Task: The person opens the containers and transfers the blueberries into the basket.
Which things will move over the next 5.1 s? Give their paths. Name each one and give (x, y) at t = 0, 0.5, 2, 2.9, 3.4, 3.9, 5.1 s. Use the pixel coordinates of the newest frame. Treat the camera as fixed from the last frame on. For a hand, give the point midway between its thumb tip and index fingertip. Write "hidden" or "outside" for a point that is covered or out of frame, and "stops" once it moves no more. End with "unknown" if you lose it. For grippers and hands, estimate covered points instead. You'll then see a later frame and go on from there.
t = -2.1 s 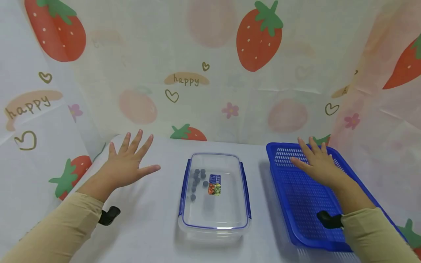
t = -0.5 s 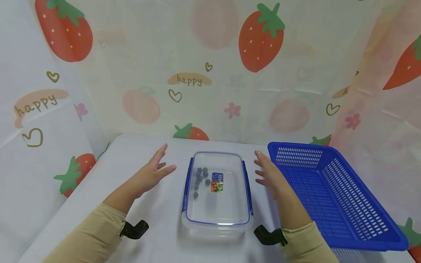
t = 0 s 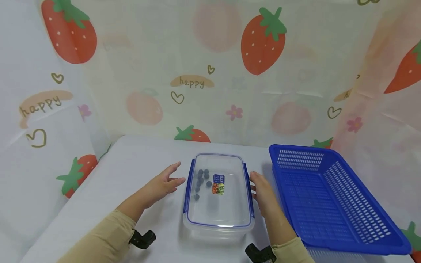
left hand: (184, 168) (189, 177) (185, 176) stops
right hand: (246, 169) (242, 173) (237, 174) stops

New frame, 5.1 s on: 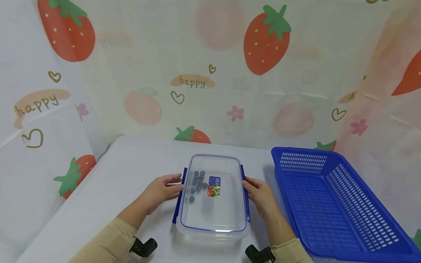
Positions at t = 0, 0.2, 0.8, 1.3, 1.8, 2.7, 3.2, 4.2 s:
left hand: (184, 177) (185, 178) (188, 182) stops

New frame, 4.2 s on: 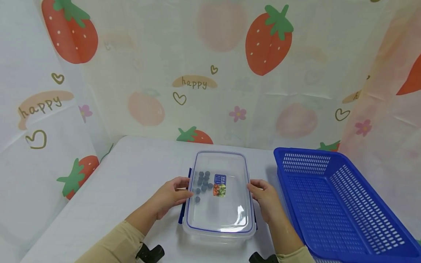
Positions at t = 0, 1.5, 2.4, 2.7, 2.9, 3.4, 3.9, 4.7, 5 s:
clear lid with blue trim: (220, 190) (207, 176) (152, 171) (139, 175) (133, 178) (131, 191) (135, 196) (138, 198) (139, 199)
left hand: (193, 183) (182, 173) (128, 169) (117, 175) (113, 178) (113, 188) (116, 193) (118, 193) (118, 182)
right hand: (243, 180) (234, 167) (183, 172) (169, 177) (163, 182) (159, 195) (161, 201) (161, 199) (155, 189)

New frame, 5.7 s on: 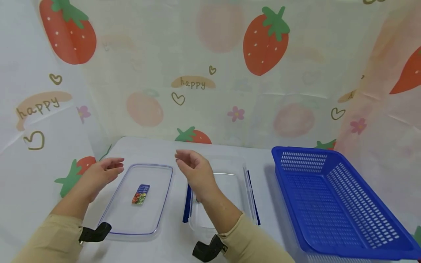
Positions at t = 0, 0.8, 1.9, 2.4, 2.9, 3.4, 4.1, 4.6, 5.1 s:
left hand: (129, 161) (168, 150) (201, 190) (202, 197) (202, 201) stops
right hand: (177, 155) (235, 142) (245, 155) (243, 154) (234, 149) (219, 151) (206, 160) (207, 171) (209, 178)

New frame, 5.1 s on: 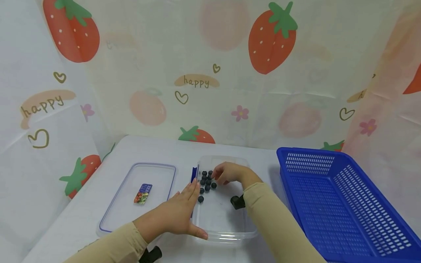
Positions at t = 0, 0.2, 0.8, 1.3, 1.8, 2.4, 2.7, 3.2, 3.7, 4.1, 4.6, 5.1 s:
blueberry: (214, 186) (214, 186) (214, 188) (214, 182) (216, 170) (248, 149) (272, 146) (301, 158) (308, 167) (295, 187) stops
right hand: (212, 178) (212, 181) (212, 185) (211, 179) (214, 168) (243, 150) (265, 147) (292, 158) (299, 166) (301, 165) (298, 157) (277, 150)

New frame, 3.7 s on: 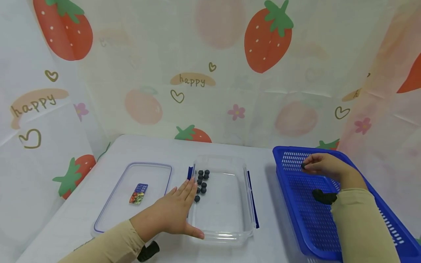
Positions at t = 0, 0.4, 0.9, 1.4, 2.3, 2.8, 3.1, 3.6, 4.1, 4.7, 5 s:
blueberry: (303, 166) (290, 187) stops
right hand: (295, 164) (297, 163) (294, 156) (272, 149) (222, 152) (200, 160) (198, 167) (203, 176) (203, 181) stops

